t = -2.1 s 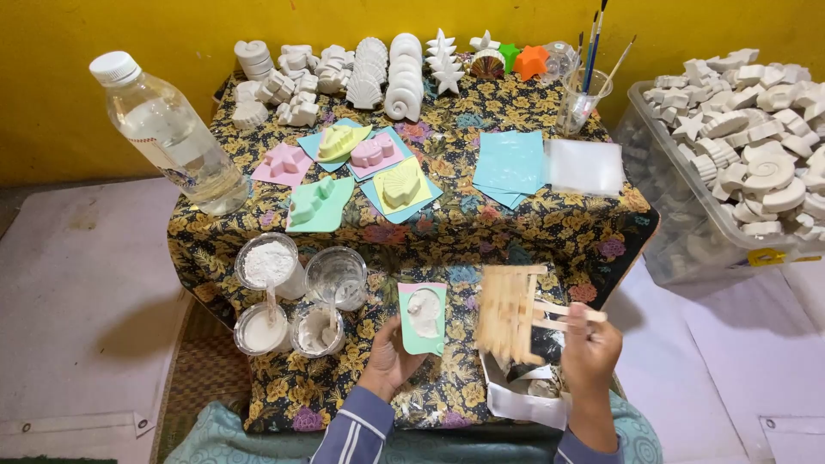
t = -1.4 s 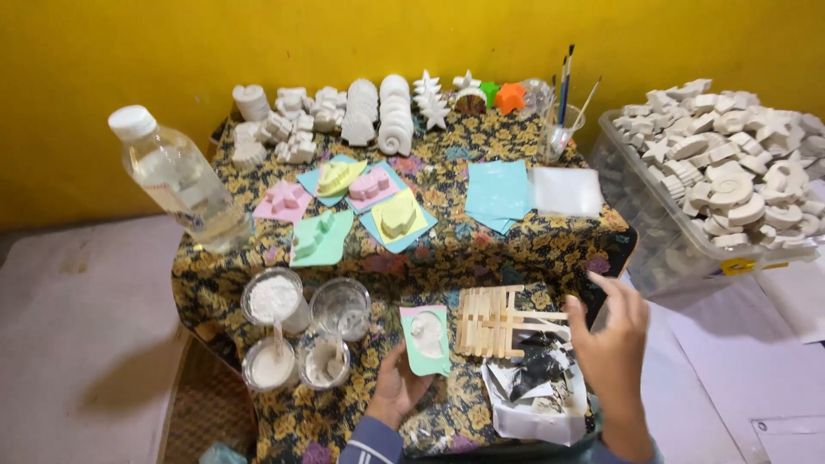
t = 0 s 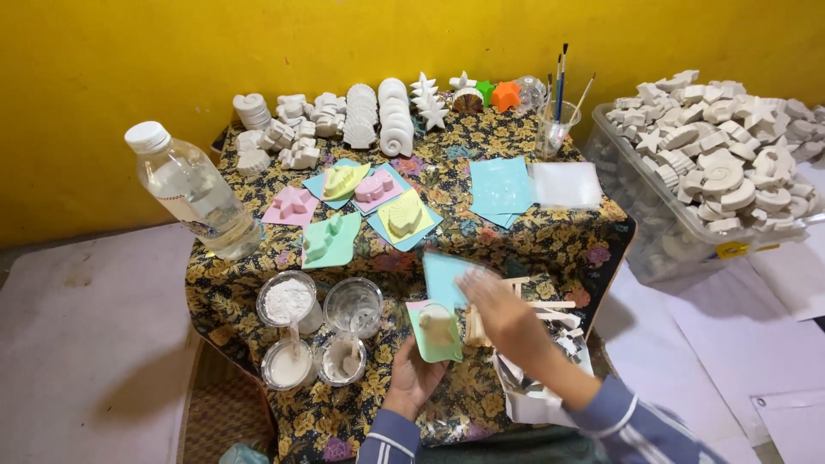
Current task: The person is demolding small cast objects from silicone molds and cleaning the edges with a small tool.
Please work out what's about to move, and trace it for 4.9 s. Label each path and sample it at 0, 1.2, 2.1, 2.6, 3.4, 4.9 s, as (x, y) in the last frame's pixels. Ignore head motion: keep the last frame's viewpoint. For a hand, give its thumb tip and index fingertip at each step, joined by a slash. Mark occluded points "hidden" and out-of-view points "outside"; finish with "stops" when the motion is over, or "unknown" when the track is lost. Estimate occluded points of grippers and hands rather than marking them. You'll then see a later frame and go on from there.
green spiral-shell silicone mold: (436, 330) (415, 330) (481, 331) (473, 377) (478, 350) (302, 171)
light blue square sheet: (447, 277) (440, 328) (495, 360) (476, 402) (483, 380) (297, 183)
left hand: (417, 331)/(435, 320) (421, 341)/(435, 327) (461, 338)/(458, 325) (459, 372)/(453, 363) (336, 278)/(332, 272) (280, 227)/(281, 206)
right hand: (480, 301)/(461, 277) (451, 308)/(455, 281) (510, 340)/(488, 332) (490, 381)/(481, 374) (488, 355)/(480, 350) (303, 159)/(325, 155)

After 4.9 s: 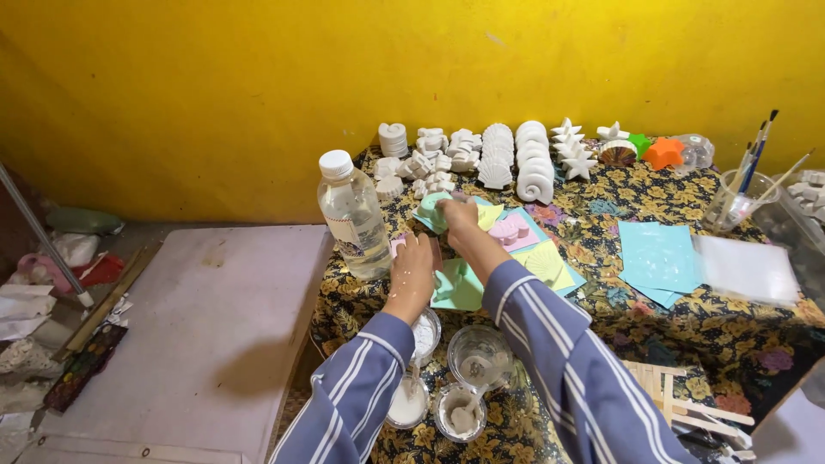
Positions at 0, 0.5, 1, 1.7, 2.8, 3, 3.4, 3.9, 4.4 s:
green spiral-shell silicone mold: (433, 210) (424, 222) (430, 233) stops
light blue square sheet: (425, 220) (425, 233) (424, 246) stops
small clear cup with plaster residue: (460, 414) (460, 414) (460, 414) (468, 421) (490, 452) (496, 459) (499, 455) (495, 447) (496, 447)
small clear plastic spoon: (474, 400) (474, 400) (474, 400) (474, 400) (506, 444) (504, 461) (526, 458) stops
left hand: (417, 269)/(422, 249) (411, 274)/(418, 261) (417, 290)/(428, 274) outside/(440, 441) (509, 459)/(485, 419) outside/(504, 434) outside/(493, 417) (517, 459)/(497, 411) (506, 460)/(501, 419)
right hand: (438, 199)/(456, 197) (428, 219)/(438, 211) (438, 257)/(433, 247) (454, 457)/(478, 410) (499, 451)/(499, 438) outside/(502, 460) outside outside outside

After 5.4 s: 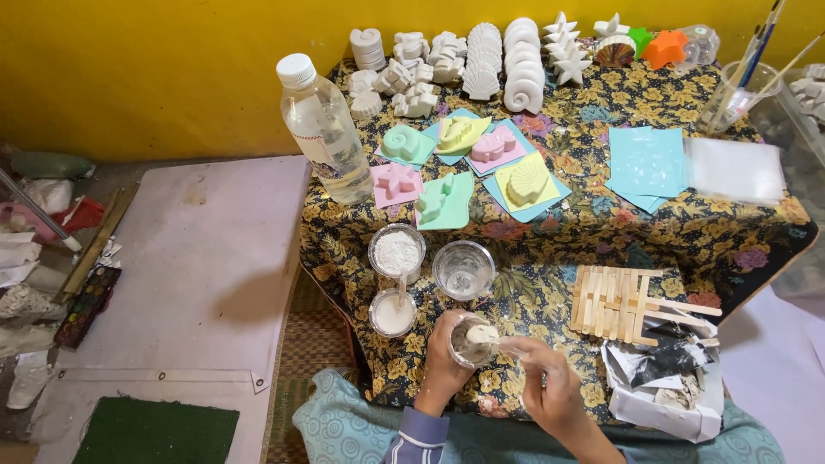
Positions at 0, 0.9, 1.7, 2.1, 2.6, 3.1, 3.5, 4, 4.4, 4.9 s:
small clear cup with plaster residue: (473, 342) (476, 347) (483, 345) (481, 344) (480, 350) (454, 325) (442, 320) stops
small clear plastic spoon: (500, 342) (500, 349) (496, 348) (495, 346) (501, 356) (493, 338) (481, 336) (451, 365) stops
wooden stirring stick: (401, 287) (401, 287) (401, 287) (401, 287) (401, 287) (401, 287) (401, 287) (401, 287) (402, 294) (408, 303)
left hand: (493, 351)/(474, 318) (468, 362)/(477, 325) (487, 346)/(470, 340) (501, 361)/(482, 321) (483, 349)/(467, 301) (476, 341)/(452, 309) (465, 366)/(428, 340) (458, 351)/(457, 349) stops
right hand: (521, 364)/(528, 358) (510, 369)/(514, 358) (509, 369)/(516, 363) (506, 375)/(512, 367) (517, 384)/(521, 378) (515, 354)/(525, 352) (494, 357)/(494, 351) (423, 310)/(408, 287) (404, 281)/(400, 277) (420, 296)/(422, 291)

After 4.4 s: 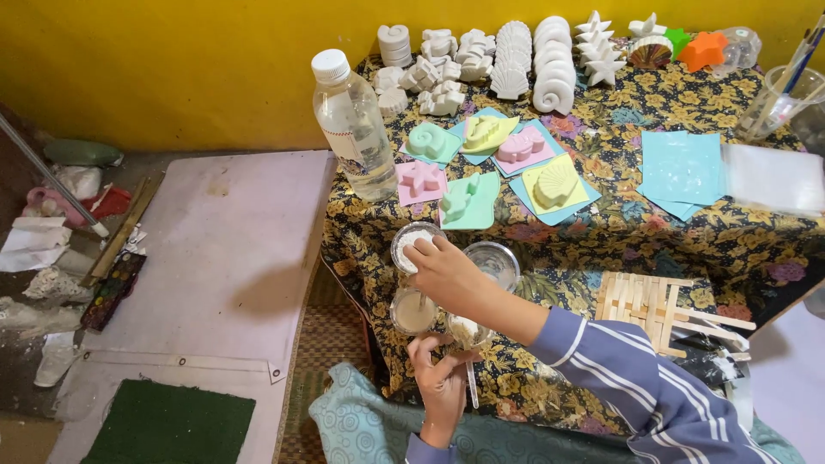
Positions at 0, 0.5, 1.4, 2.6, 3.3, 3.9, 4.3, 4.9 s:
small clear plastic spoon: (469, 366) (466, 366) (466, 358) (467, 360) (442, 323) (449, 323) (411, 314) (386, 291)
wooden stirring stick: (423, 296) (429, 304) (477, 336) (474, 336) (492, 324) (465, 331) (510, 302) (440, 299)
left hand: (477, 356)/(477, 357) (473, 352)/(473, 353) (470, 355)/(473, 349) (467, 358)/(468, 354) (444, 315)/(445, 312) (453, 320)/(454, 308) (410, 312)/(409, 311) (388, 291)/(380, 283)
right hand: (425, 283)/(421, 279) (441, 299)/(443, 293) (489, 360)/(483, 342) (484, 347)/(484, 340) (507, 334)/(493, 324) (473, 350)/(472, 344) (505, 312)/(501, 301) (449, 305)/(438, 297)

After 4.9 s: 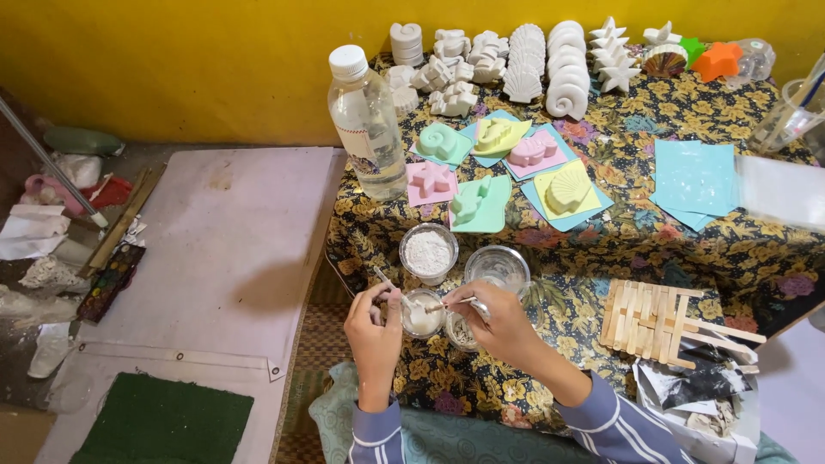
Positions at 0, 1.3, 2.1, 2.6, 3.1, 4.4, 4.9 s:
small clear plastic spoon: (397, 294) (397, 290) (396, 289) (398, 292) (412, 331) (419, 359) (416, 360)
wooden stirring stick: (451, 303) (418, 302) (417, 296) (415, 303) (443, 294) (420, 323) (429, 325)
left hand: (399, 294)/(390, 286) (389, 284)/(396, 291) (390, 284)/(394, 289) (389, 285)/(394, 292) (418, 335)/(409, 331) (432, 352)/(429, 348) (429, 353)/(425, 350)
right hand: (461, 310)/(451, 301) (434, 305)/(418, 300) (429, 298)/(417, 287) (433, 304)/(419, 303) (444, 300)/(446, 290) (423, 321)/(422, 314) (428, 327)/(428, 320)

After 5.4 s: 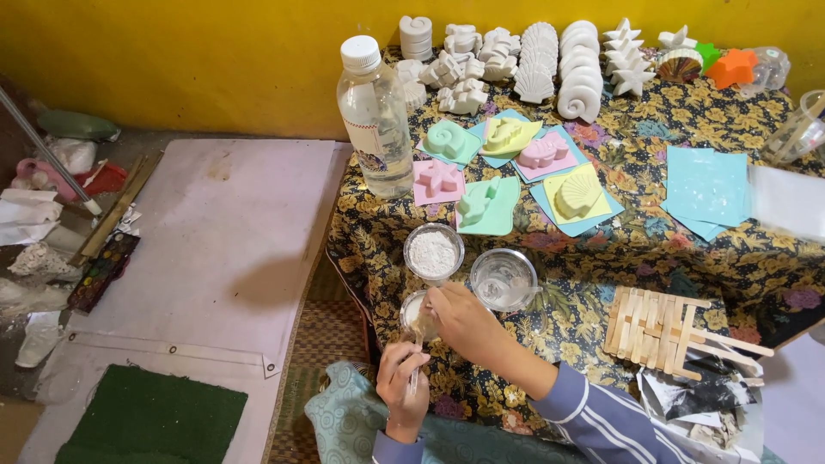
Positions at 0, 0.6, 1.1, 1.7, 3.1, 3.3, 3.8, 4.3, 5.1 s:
small clear plastic spoon: (416, 360) (422, 361) (419, 361) (419, 360) (407, 319) (398, 301) stops
wooden stirring stick: (425, 311) (423, 322) (429, 303) (432, 333) (437, 308) (432, 321) (421, 307) (441, 315) (435, 317)
left hand: (422, 360)/(426, 356) (432, 356)/(433, 356) (426, 360)/(431, 353) (428, 352)/(428, 349) (411, 321)/(408, 316) (399, 301)/(400, 302) (404, 299)/(407, 296) stops
right hand: (430, 314)/(430, 308) (435, 321)/(428, 317) (432, 305)/(435, 300) (439, 338)/(432, 330) (446, 311)/(447, 309) (448, 326)/(440, 326) (443, 326)/(433, 319) (455, 317)/(442, 314) (451, 322)/(436, 318)

